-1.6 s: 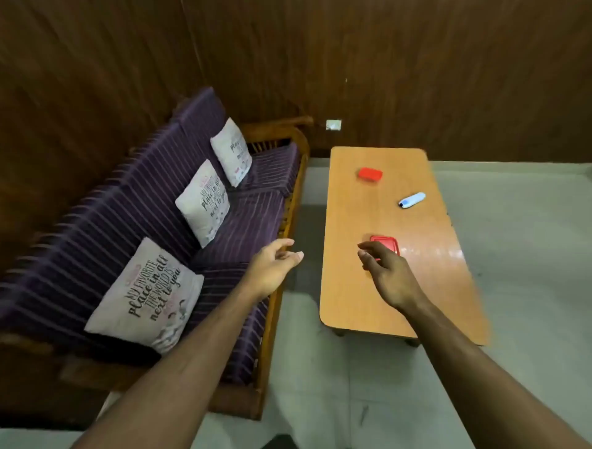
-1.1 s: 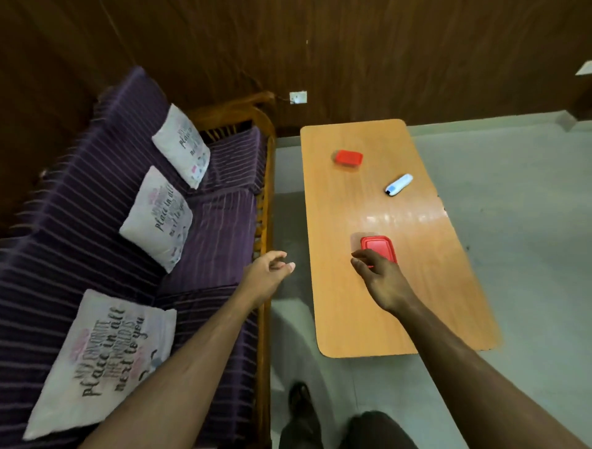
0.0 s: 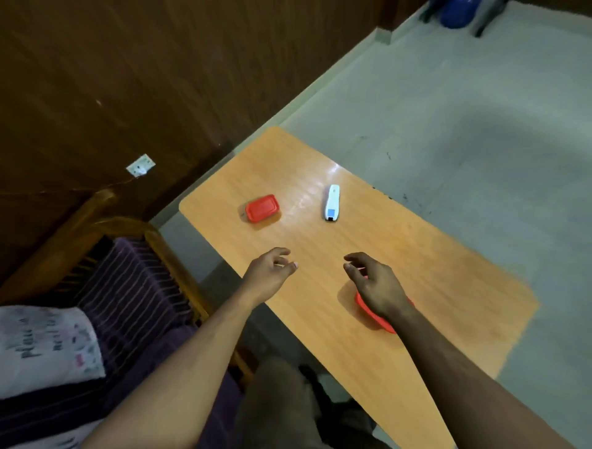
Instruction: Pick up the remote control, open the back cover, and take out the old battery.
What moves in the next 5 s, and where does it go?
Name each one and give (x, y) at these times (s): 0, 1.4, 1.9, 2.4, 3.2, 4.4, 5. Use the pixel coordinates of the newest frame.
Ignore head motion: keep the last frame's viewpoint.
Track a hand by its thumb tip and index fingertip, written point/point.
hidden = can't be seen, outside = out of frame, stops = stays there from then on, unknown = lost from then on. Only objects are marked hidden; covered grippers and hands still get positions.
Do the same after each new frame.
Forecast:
white remote control: (332, 203) (330, 201) (281, 258) (275, 273) (276, 268) (280, 275) (287, 276)
white battery cover: (334, 193) (334, 193) (289, 241) (285, 254) (286, 251) (275, 265) (260, 258)
left hand: (297, 260)/(293, 251) (313, 206)/(317, 200) (281, 247)/(285, 237) (276, 267)/(283, 255) (280, 260)/(285, 249) (273, 278)/(280, 264) (264, 262)/(253, 254)
right hand: (347, 263)/(345, 257) (322, 211)/(334, 212) (265, 270)/(283, 269) (270, 276)/(272, 271) (271, 271)/(273, 269) (277, 282)/(284, 269) (297, 280)/(285, 265)

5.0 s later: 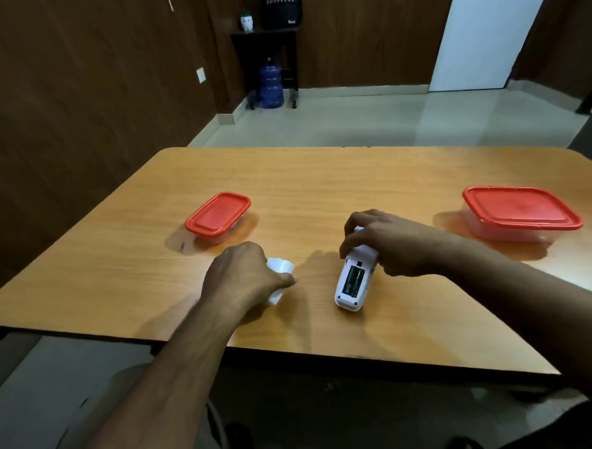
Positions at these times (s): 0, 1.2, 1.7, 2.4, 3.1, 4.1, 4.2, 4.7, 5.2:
white remote control: (357, 270) (347, 263) (347, 264) (346, 265) (347, 266) (344, 265) (345, 266) (346, 266) (348, 277)
white battery cover: (279, 276) (258, 274) stops
black and green battery: (350, 280) (346, 279) (347, 284) (355, 260) hidden hidden hidden hidden hidden
black and green battery: (357, 282) (353, 276) (353, 276) (353, 276) (353, 276) (351, 277) (352, 278) (355, 281) (372, 250)
left hand: (294, 275)/(260, 277) (361, 305)/(346, 241) (364, 305)/(348, 241) (367, 294)/(349, 230) (321, 238)/(318, 244) (363, 301)/(355, 260) (364, 300)/(354, 259) (362, 305)/(352, 253) (324, 248)/(331, 245)
right hand: (381, 262)/(339, 254) (349, 269)/(342, 269) (345, 276)/(343, 270) (358, 250)/(359, 242) (364, 258)/(364, 256) (355, 279)/(365, 286) (356, 280)/(363, 287) (360, 286)/(345, 284) (377, 262)/(373, 254)

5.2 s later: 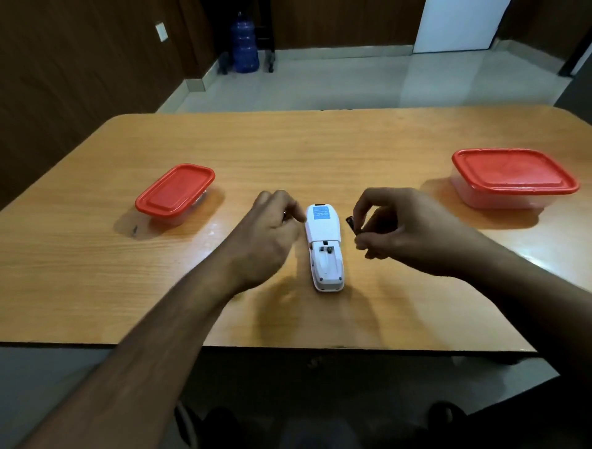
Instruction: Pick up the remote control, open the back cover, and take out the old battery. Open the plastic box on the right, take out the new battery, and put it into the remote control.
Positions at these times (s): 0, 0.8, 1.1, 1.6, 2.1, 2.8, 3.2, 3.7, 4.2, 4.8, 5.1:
black and green battery: (353, 226) (393, 248) (384, 253) (377, 257) stops
large clear plastic box: (509, 189) (509, 189) (509, 189) (509, 189) (509, 189) (488, 200) (482, 198) (491, 198) (482, 195) (484, 198) (467, 200)
large red lid: (514, 171) (514, 171) (514, 171) (514, 171) (514, 171) (490, 179) (484, 178) (492, 171) (506, 159) (505, 164) (486, 130)
left hand: (297, 226)/(306, 222) (375, 239)/(373, 238) (366, 243)/(370, 241) (357, 239)/(366, 238) (486, 190)/(489, 155) (491, 216)/(481, 191) (510, 207)/(492, 178) (519, 180)/(488, 180) (498, 163)/(484, 169) (513, 177)/(494, 179) (483, 95)/(461, 115)
right hand: (359, 240)/(354, 230) (382, 247)/(377, 239) (373, 245)/(369, 234) (377, 247)/(371, 237) (562, 198)/(581, 156) (507, 217)/(535, 166) (490, 214)/(525, 162) (491, 210)/(519, 165) (487, 198)/(518, 161) (519, 179)/(508, 168) (514, 192)/(511, 179)

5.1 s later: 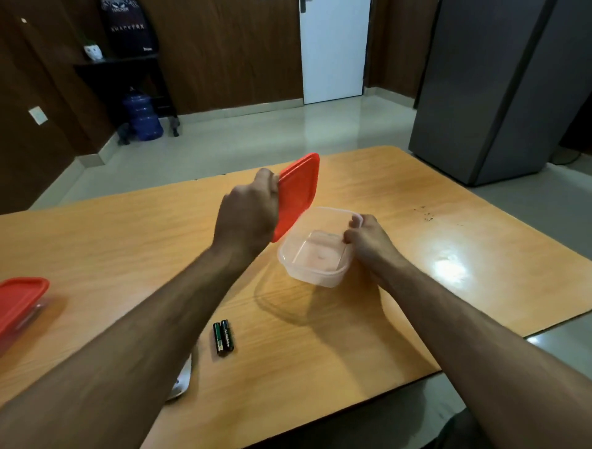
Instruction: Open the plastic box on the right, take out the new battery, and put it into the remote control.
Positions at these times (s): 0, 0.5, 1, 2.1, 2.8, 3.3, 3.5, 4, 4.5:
black and green battery: (218, 338) (218, 338) (218, 338) (329, 230) (322, 250) (322, 250) (322, 250) hidden hidden
black and green battery: (228, 336) (228, 336) (228, 336) (333, 252) (329, 275) (329, 275) (329, 275) (329, 275) hidden
large clear plastic box: (319, 247) (333, 254) (331, 256) (331, 256) (331, 256) (328, 252) (323, 252) (319, 262) (312, 265)
large red lid: (294, 195) (266, 236) (267, 244) (267, 244) (267, 244) (268, 234) (260, 207) (300, 244) (314, 247)
left hand: (274, 171)/(272, 185) (228, 219)/(224, 229) (211, 331)/(218, 312) (324, 231)/(322, 230) (288, 214)/(283, 210) (274, 260)/(255, 253) (251, 221)/(241, 224) (260, 226)/(266, 240) (278, 236)/(276, 254)
right hand: (346, 236)/(347, 222) (357, 235)/(364, 214) (239, 309)/(233, 302) (335, 251)/(333, 248) (363, 212)/(363, 206) (363, 221)/(356, 214) (357, 219)/(351, 216) (357, 228)/(343, 223) (340, 228)/(339, 238)

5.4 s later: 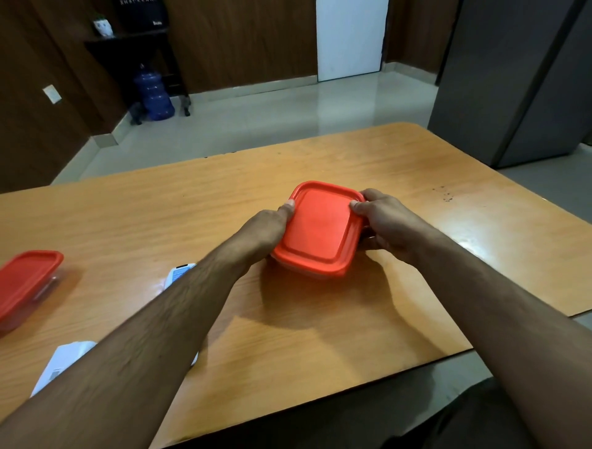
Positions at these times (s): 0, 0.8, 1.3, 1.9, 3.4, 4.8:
large clear plastic box: (317, 241) (313, 237) (307, 240) (296, 224) (390, 124) (393, 131)
large red lid: (318, 227) (313, 225) (306, 230) (293, 214) (390, 112) (392, 121)
left hand: (292, 199)/(297, 229) (289, 183)/(303, 205) (303, 163)/(301, 197) (269, 154)/(281, 188) (361, 111)/(366, 121) (339, 127)/(335, 129)
right hand: (352, 201)/(346, 202) (345, 183)/(333, 187) (333, 167)/(326, 190) (301, 213)/(310, 207) (426, 118)/(418, 117) (396, 130)/(392, 129)

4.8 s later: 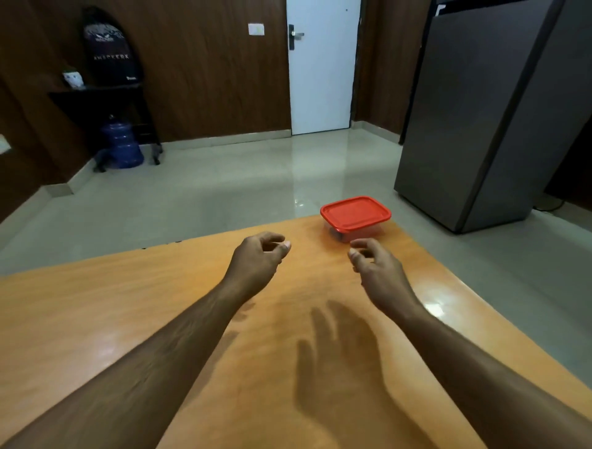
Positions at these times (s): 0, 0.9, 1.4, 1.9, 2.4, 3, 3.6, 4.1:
left hand: (288, 241)/(285, 238) outside outside outside outside outside unknown
right hand: (351, 248)/(348, 242) outside outside outside outside outside outside outside

